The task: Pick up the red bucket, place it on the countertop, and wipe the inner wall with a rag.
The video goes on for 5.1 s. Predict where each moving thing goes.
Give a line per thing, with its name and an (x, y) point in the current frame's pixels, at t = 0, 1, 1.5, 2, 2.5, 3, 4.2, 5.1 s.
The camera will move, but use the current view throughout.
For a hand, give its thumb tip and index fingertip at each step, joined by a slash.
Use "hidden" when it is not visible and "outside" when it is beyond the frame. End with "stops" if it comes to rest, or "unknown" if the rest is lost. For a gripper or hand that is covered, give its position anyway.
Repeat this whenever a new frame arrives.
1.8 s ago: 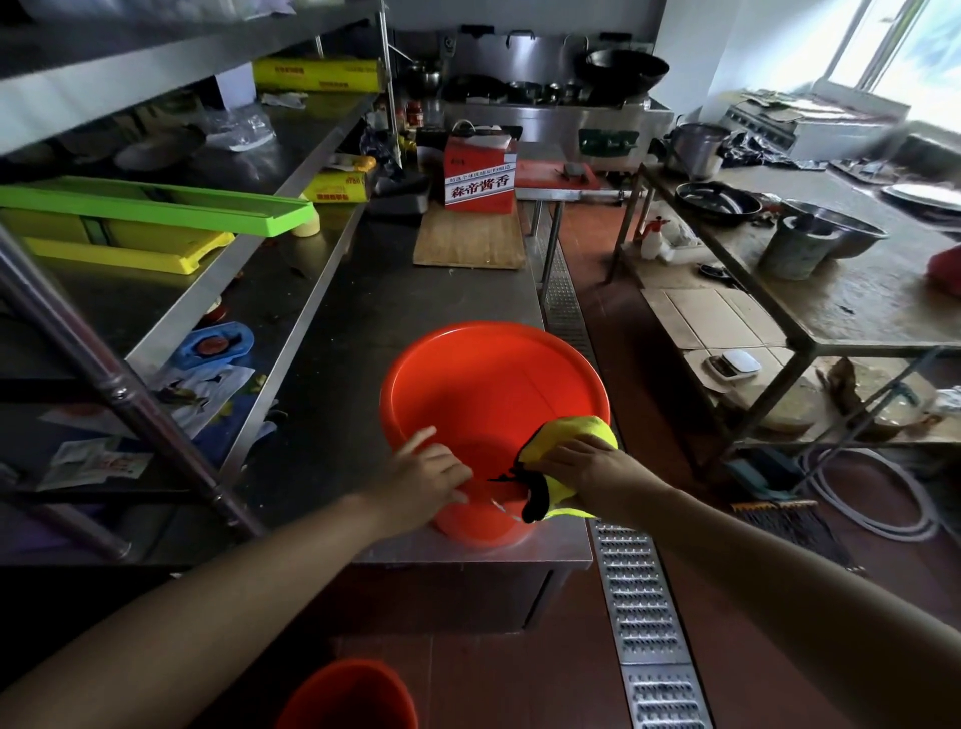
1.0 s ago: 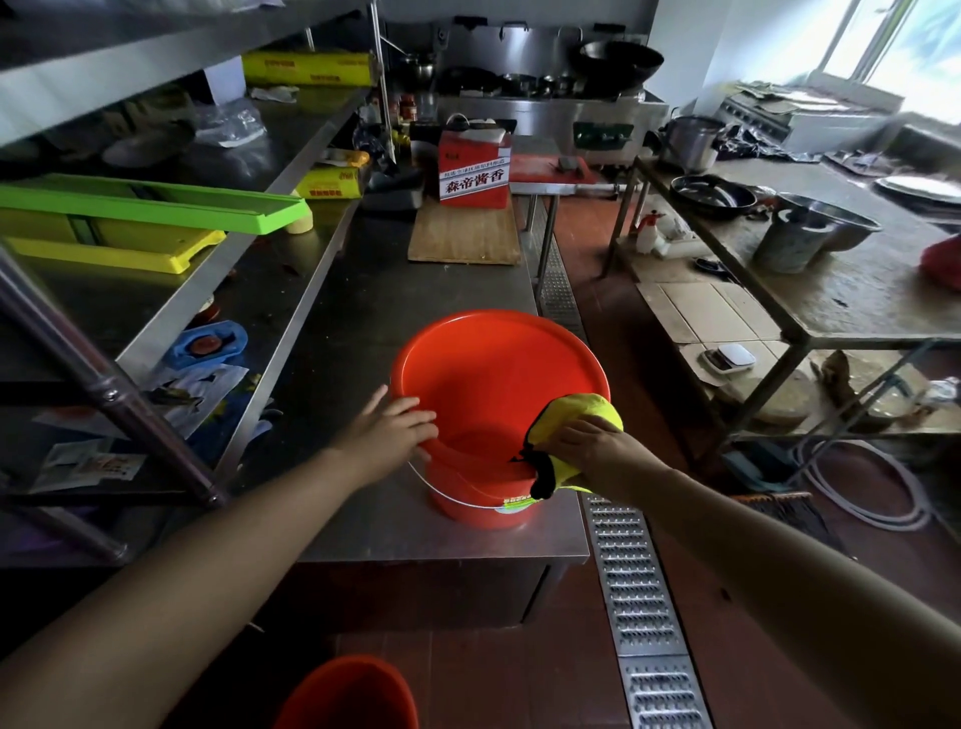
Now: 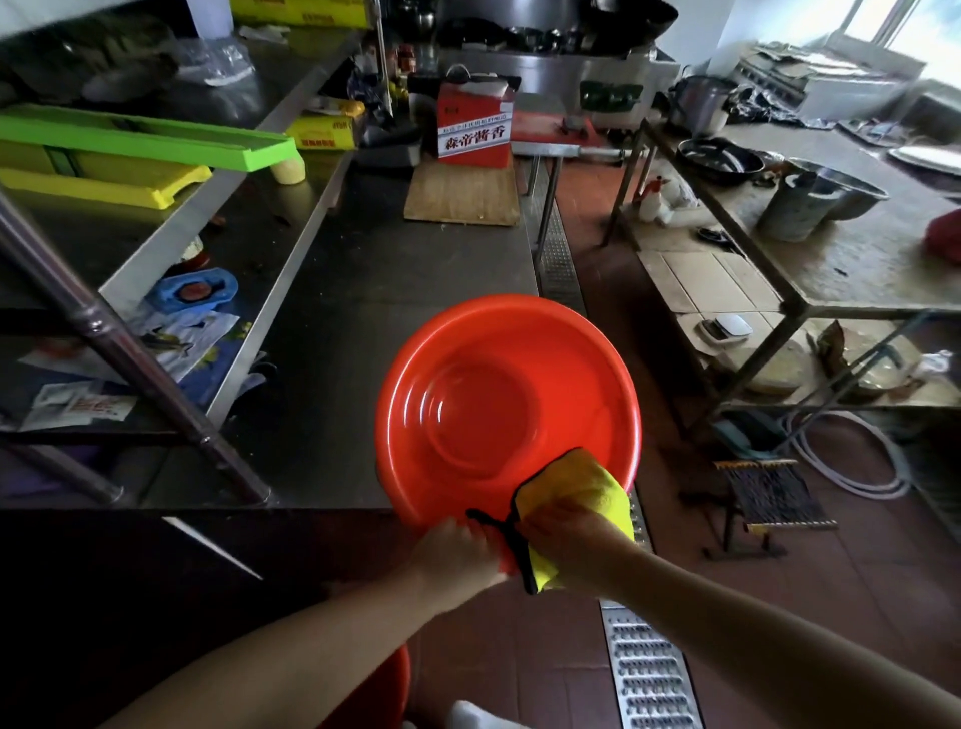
red plastic bucket with wire handle: (508, 421) (529, 463) (552, 477) (548, 476) (553, 484) (552, 489) (560, 483) (561, 471)
yellow rag with black trim: (571, 513) (571, 554) (550, 571) (541, 565) (529, 559) (511, 519) (518, 512) (555, 568)
left hand: (481, 606)/(463, 571) (486, 609)/(470, 555) (482, 594)/(467, 557) (453, 641)/(446, 594) (477, 603)/(450, 591) (464, 595)/(453, 575) (462, 607)/(460, 572) (477, 599)/(468, 570)
right hand: (567, 586)/(539, 539) (543, 586)/(547, 544) (509, 578)/(503, 545) (512, 567)/(511, 545) (497, 570)/(499, 533) (488, 524)/(486, 496) (501, 526)/(492, 492) (532, 570)/(527, 539)

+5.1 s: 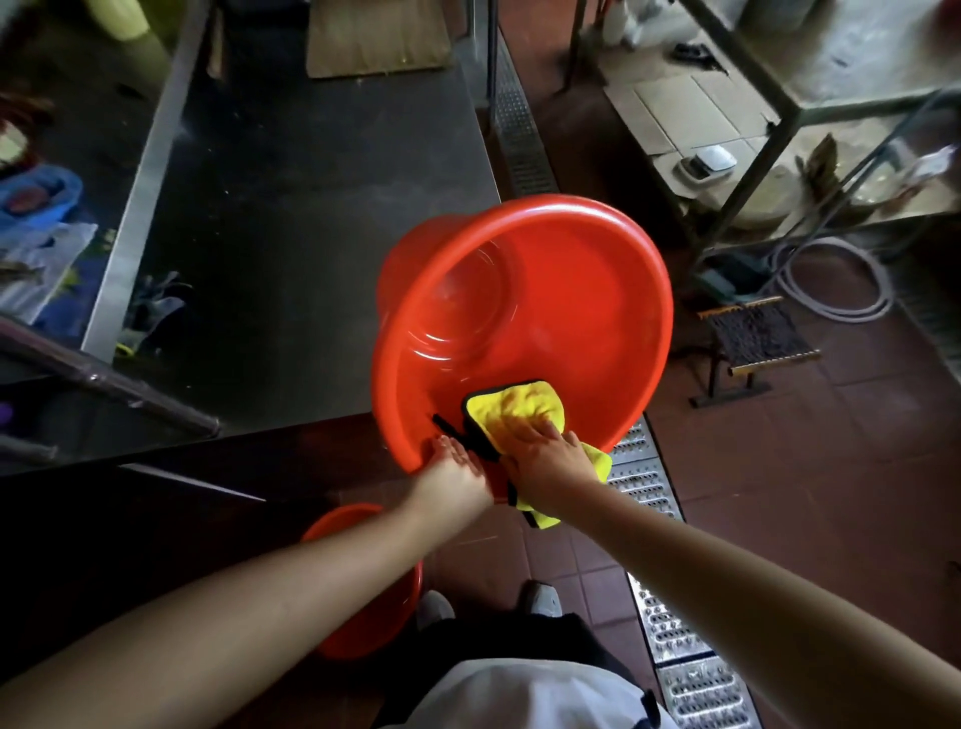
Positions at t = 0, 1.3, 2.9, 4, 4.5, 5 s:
red plastic bucket with wire handle: (521, 343) (527, 339) (503, 334) hidden (499, 334) (493, 327)
yellow rag with black trim: (529, 445) (530, 435) (504, 411) hidden (501, 392) (526, 422)
left hand: (446, 491)/(433, 463) (423, 472)/(417, 452) (428, 493)/(402, 452) unknown
right hand: (503, 451)/(496, 421) (522, 505)/(498, 429) (476, 421)/(463, 389) unknown

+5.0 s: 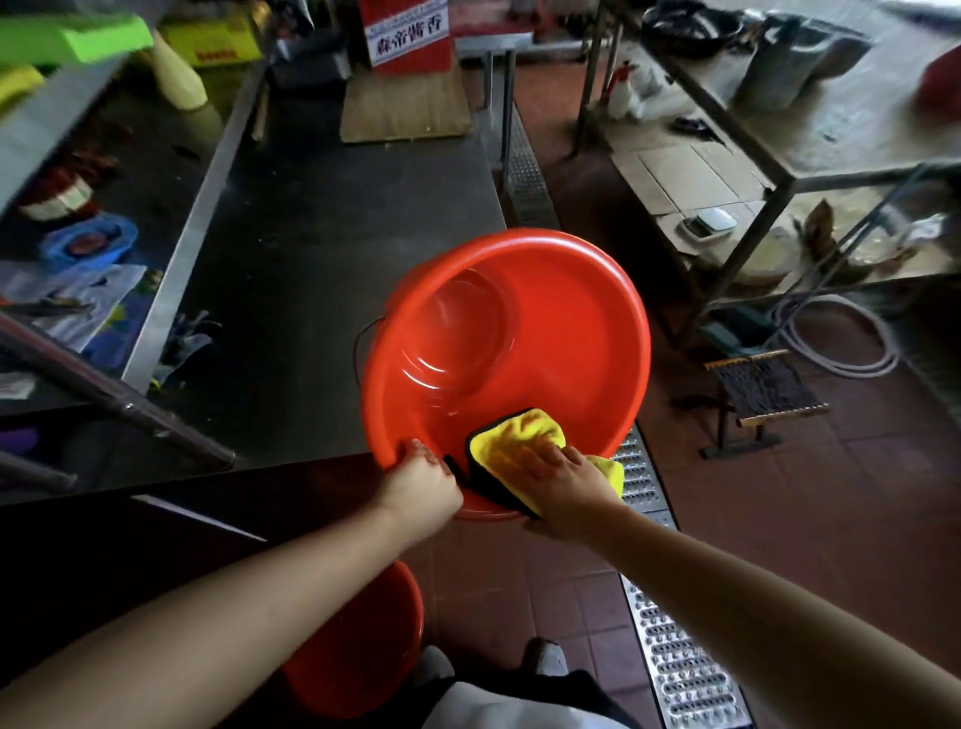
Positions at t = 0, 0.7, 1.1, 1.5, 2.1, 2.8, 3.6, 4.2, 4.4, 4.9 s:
red plastic bucket with wire handle: (506, 370) (493, 365) (500, 370) (513, 382) (520, 386) (511, 378) (511, 375) (492, 363) (497, 352) (505, 359)
yellow rag with black trim: (536, 463) (546, 444) (531, 453) (511, 436) (523, 383) (529, 446) (525, 456) (546, 433) (549, 427) (555, 415)
left hand: (438, 478)/(437, 458) (488, 510)/(455, 448) (480, 505)/(444, 459) (446, 539)/(429, 497) (433, 524)/(421, 488) (452, 549)/(430, 512) (460, 494)/(444, 451) (424, 459)/(419, 412) (488, 490)/(457, 433) (456, 512)/(438, 477)
right hand: (526, 526)/(501, 454) (565, 508)/(537, 473) (495, 467)/(491, 434) (479, 452)/(480, 426) (505, 403)/(506, 388) (499, 463)/(489, 429) (484, 467)/(486, 432) (580, 503)/(545, 462) (578, 511)/(541, 456) (530, 423)/(522, 405)

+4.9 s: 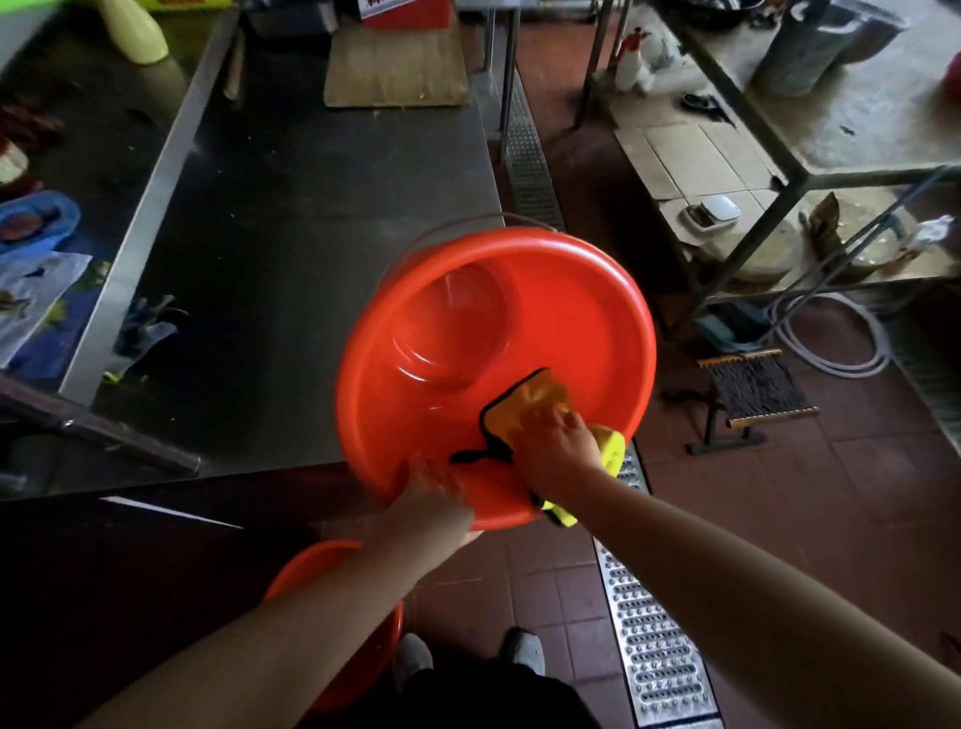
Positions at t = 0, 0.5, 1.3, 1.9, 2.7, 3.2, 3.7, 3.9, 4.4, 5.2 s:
red plastic bucket with wire handle: (495, 376) (512, 388) (527, 391) (514, 391) (480, 380) (499, 376) (497, 368) (498, 382) (510, 389) (503, 391)
yellow rag with black trim: (547, 436) (517, 426) (491, 408) (527, 501) (542, 461) (534, 481) (524, 455) (521, 445) (497, 435) (486, 432)
left hand: (436, 544)/(418, 504) (450, 559)/(417, 506) (411, 541)/(406, 503) (449, 519)/(440, 476) (393, 497)/(392, 442) (480, 540)/(428, 482) (439, 526)/(418, 508) (427, 537)/(407, 514) (405, 553)/(402, 510) (409, 579)/(399, 524)
right hand: (520, 445)/(512, 422) (492, 441)/(481, 416) (470, 426)/(465, 404) (480, 530)/(490, 475) (554, 509)/(537, 486) (494, 517)/(490, 461) (483, 467)/(481, 437) (492, 455)/(483, 429) (470, 445)/(459, 423) (458, 444)/(459, 427)

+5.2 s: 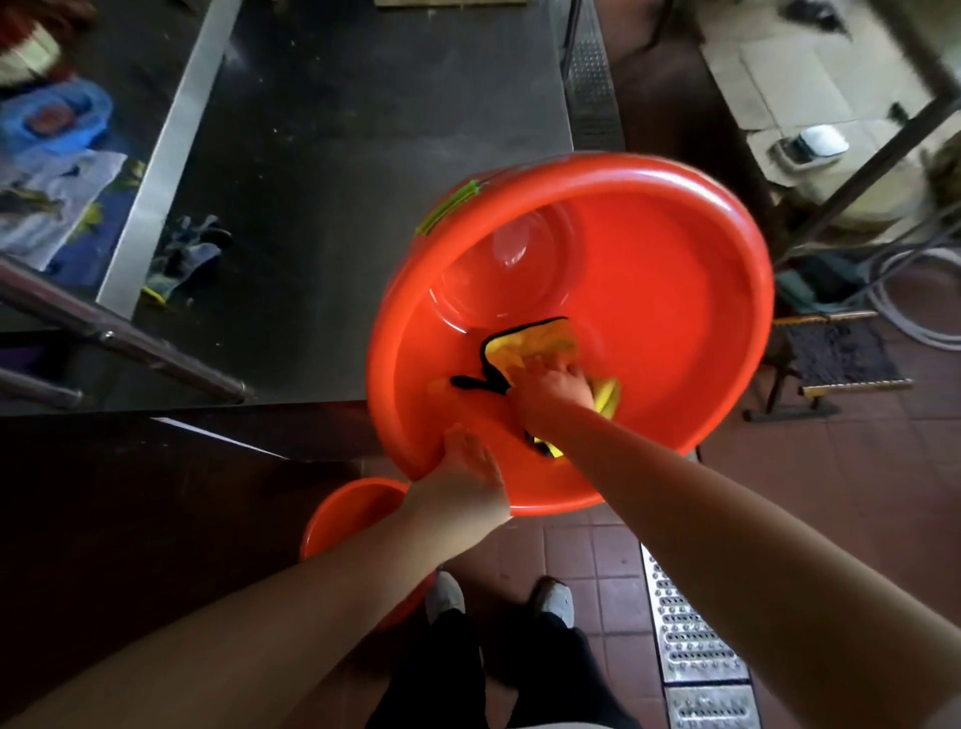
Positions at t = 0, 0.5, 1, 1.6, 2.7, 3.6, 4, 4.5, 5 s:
red plastic bucket with wire handle: (569, 331) (567, 338) (547, 326) (553, 305) (577, 336) (565, 328) (572, 328) (560, 318) (557, 325)
yellow rag with black trim: (542, 377) (586, 457) (611, 422) (592, 429) (569, 372) (527, 367) (571, 445) (580, 453) (617, 429)
left hand: (455, 525)/(447, 467) (501, 485)/(482, 426) (441, 461)/(436, 421) (538, 481)/(491, 408) (495, 488)/(451, 469) (486, 504)/(451, 474) (494, 483)/(484, 442) (497, 483)/(479, 440) (509, 503)/(481, 414)
right hand: (512, 389)/(512, 371) (525, 482)/(536, 419) (633, 506)/(602, 446) (573, 500)/(554, 434) (550, 388)/(540, 361) (499, 378)/(499, 362) (524, 450)/(516, 411) (557, 516)/(539, 428) (621, 474)/(601, 443)

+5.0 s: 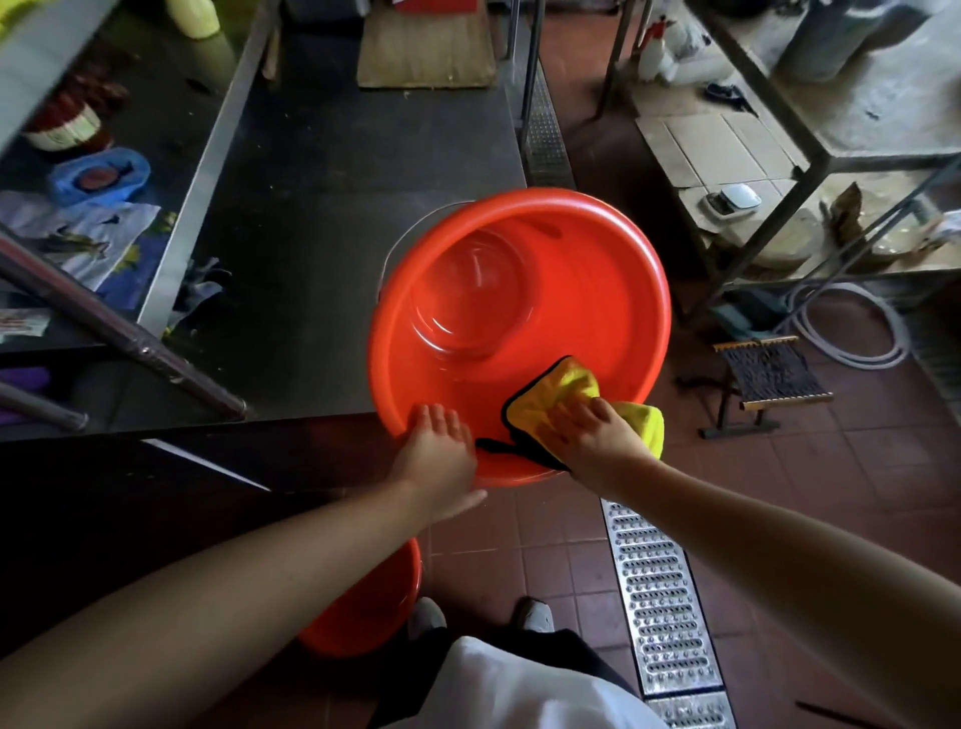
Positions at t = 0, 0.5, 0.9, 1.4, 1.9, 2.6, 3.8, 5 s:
red plastic bucket with wire handle: (520, 335) (530, 333) (527, 340) (537, 339) (527, 338) (535, 337) (497, 336) (522, 339)
yellow rag with black trim: (572, 418) (558, 431) (530, 420) (526, 374) (502, 379) (559, 435) (543, 420) (508, 404)
left hand: (487, 483)/(461, 411) (508, 465)/(471, 413) (481, 493)/(450, 461) (479, 473)/(445, 455) (473, 464)/(442, 457) (480, 458)/(469, 426) (436, 468)/(419, 396) (478, 494)/(430, 440)
right hand: (576, 453)/(561, 432) (515, 453)/(509, 412) (497, 428)/(488, 398) (505, 383)/(496, 366) (477, 383)/(464, 367) (514, 441)/(510, 401) (566, 465)/(532, 434) (476, 410)/(460, 379)

